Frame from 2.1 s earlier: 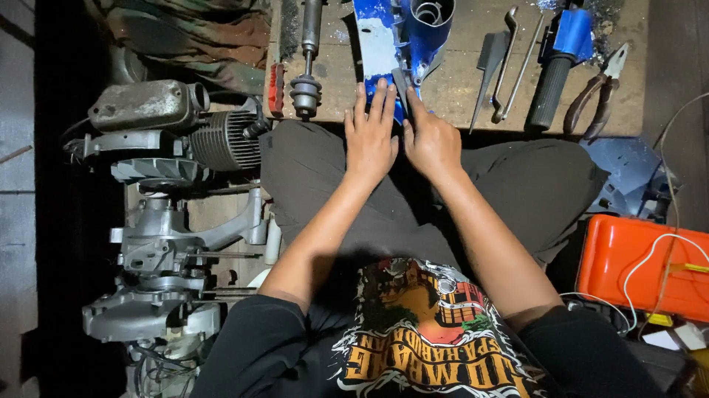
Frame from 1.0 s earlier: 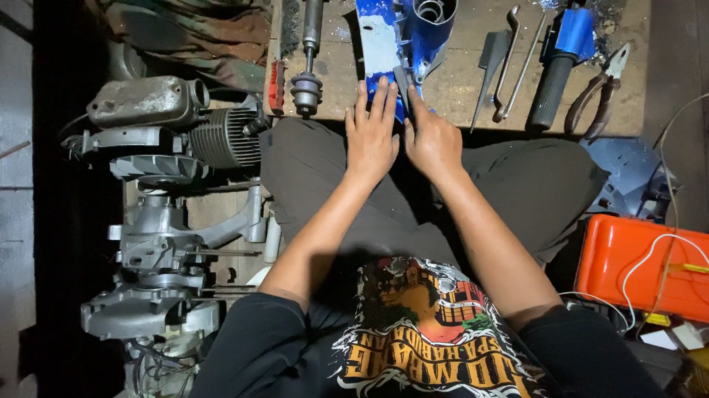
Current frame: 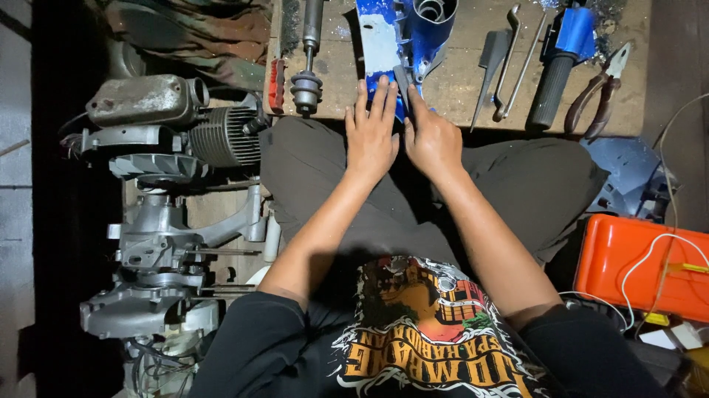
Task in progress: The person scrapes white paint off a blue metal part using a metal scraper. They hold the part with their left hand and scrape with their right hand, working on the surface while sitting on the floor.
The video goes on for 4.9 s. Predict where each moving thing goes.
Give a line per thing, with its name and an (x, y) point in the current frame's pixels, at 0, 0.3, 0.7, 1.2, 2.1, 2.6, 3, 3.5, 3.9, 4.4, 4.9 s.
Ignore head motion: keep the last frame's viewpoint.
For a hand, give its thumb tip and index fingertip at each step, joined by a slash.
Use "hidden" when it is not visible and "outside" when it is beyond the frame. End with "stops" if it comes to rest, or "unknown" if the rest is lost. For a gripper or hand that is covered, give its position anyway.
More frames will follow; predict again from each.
narrow metal scraper blade: (403, 88) (453, 94) (459, 72) (453, 81) stops
wide dark tapered scraper: (492, 64) (492, 64) (492, 64) (492, 59) (406, 12) (381, 22) (372, 28) (394, 28) (379, 29) outside (362, 29)
left hand: (393, 135)/(394, 85) (391, 135)/(395, 84) (389, 135)/(395, 85) (390, 135)/(394, 86) (384, 134)/(389, 100) (386, 132)/(383, 115) (394, 130)/(398, 90) (377, 131)/(392, 87) (391, 129)/(396, 90) (390, 133)/(384, 119) (390, 132)/(399, 94)
right hand: (408, 123)/(409, 88) (458, 107)/(469, 84) (446, 100)/(454, 81) (484, 92)/(485, 87) (432, 43)/(425, 11) (410, 38)/(402, 23) (398, 70)/(396, 19) (419, 54)/(416, 42) (400, 72)/(397, 37) (412, 20)/(405, 9) (391, 70)/(381, 29)

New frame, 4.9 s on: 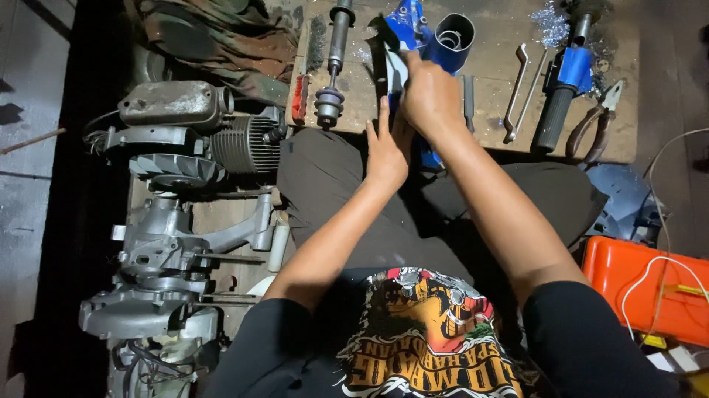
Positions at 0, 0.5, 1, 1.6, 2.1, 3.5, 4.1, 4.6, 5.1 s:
wide dark tapered scraper: (397, 46) (417, 64) (422, 60) (421, 68) (405, 76) (426, 86) (395, 85) (467, 75) (496, 82)
left hand: (405, 147)/(416, 112) (395, 143)/(402, 109) (394, 136)/(411, 101) (395, 147)/(410, 104) (411, 137)/(411, 103) (398, 144)/(413, 105) (409, 149)/(410, 119) (402, 139)/(413, 101) (402, 137)/(413, 102)
right hand: (412, 89)/(405, 52) (426, 94)/(426, 75) (421, 95)/(427, 70) (427, 106)/(428, 79) (410, 103)/(413, 87) (433, 127)/(430, 105) (407, 125)/(401, 102) (463, 94)/(462, 68) (492, 110)/(500, 95)

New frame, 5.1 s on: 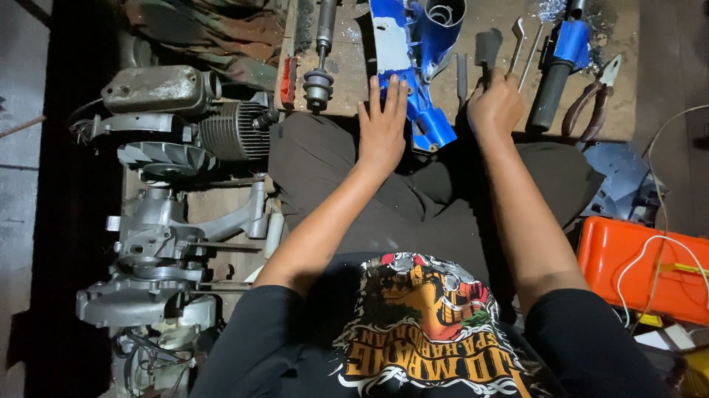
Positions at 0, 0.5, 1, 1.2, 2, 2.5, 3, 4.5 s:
narrow metal scraper blade: (462, 83) (462, 83) (468, 83) (475, 76) (411, 58) (414, 28) stops
right hand: (486, 88)/(493, 72) (456, 109)/(471, 101) (479, 92)/(471, 95) (482, 80)/(477, 87) (431, 77)/(420, 61) (435, 49)/(426, 36) (435, 50)/(422, 34) (438, 42)/(436, 40)

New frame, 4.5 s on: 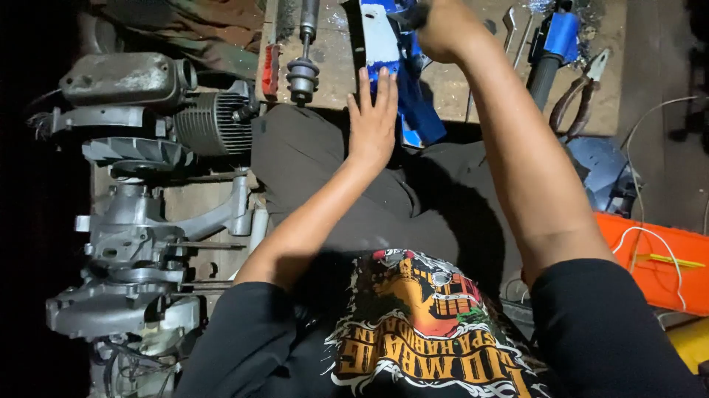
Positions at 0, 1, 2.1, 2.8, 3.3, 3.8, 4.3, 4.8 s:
narrow metal scraper blade: (410, 19) (408, 19) (415, 79) (424, 104) (415, 90) (410, 85) stops
right hand: (429, 32)/(426, 29) (429, 35)/(417, 20) (426, 99)/(421, 86) (442, 135)/(434, 114) (431, 113)/(424, 100) (425, 109)/(419, 88) stops

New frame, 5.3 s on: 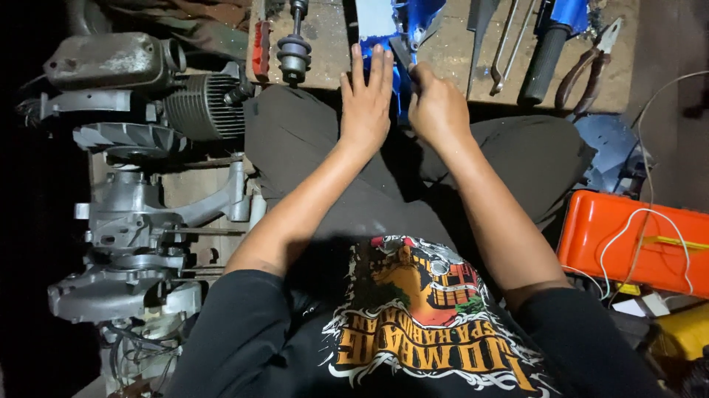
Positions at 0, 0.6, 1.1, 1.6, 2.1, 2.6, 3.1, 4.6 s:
narrow metal scraper blade: (403, 59) (413, 57) (414, 57) (416, 55) (413, 70) (402, 67) (404, 57) (395, 37)
left hand: (379, 94)/(389, 52) (373, 93)/(389, 51) (375, 94)/(388, 52) (376, 92)/(387, 53) (385, 105)/(388, 52) (389, 113)/(386, 57) (393, 117)/(387, 55) (378, 37)/(368, 26)
right hand: (419, 93)/(412, 71) (442, 93)/(427, 67) (446, 83)/(427, 67) (437, 96)/(428, 68) (422, 97)/(423, 85) (411, 88)/(410, 77) (423, 74)/(420, 59) (412, 44)/(411, 22)

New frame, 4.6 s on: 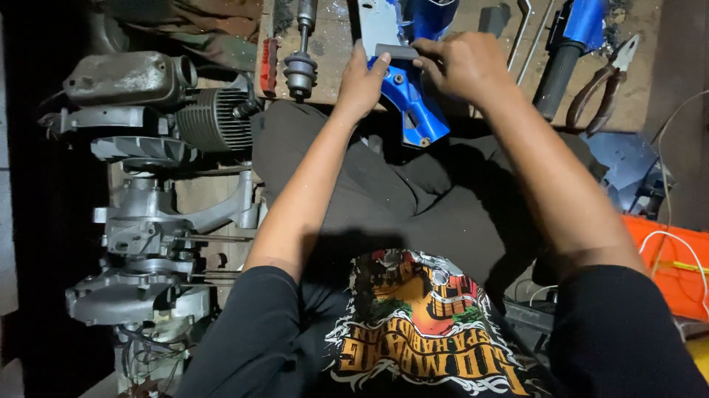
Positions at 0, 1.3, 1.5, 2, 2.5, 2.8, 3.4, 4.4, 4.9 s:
narrow metal scraper blade: (401, 53) (402, 27) (402, 21) (400, 23) (398, 18) (392, 14) stops
left hand: (384, 53)/(375, 40) (390, 60)/(368, 47) (391, 60)/(373, 51) (391, 62)/(368, 44) (388, 62)/(364, 41) (383, 68)/(365, 41) (391, 64)/(364, 43) (385, 67)/(360, 39) (381, 75)/(360, 40)
right hand: (418, 61)/(418, 38) (426, 41)/(408, 23) (426, 38)/(406, 12) (424, 54)/(404, 14) (420, 31)/(404, 19) (415, 29)/(407, 15) (408, 44)/(405, 32) (413, 31)/(407, 14) (407, 36)/(403, 29)

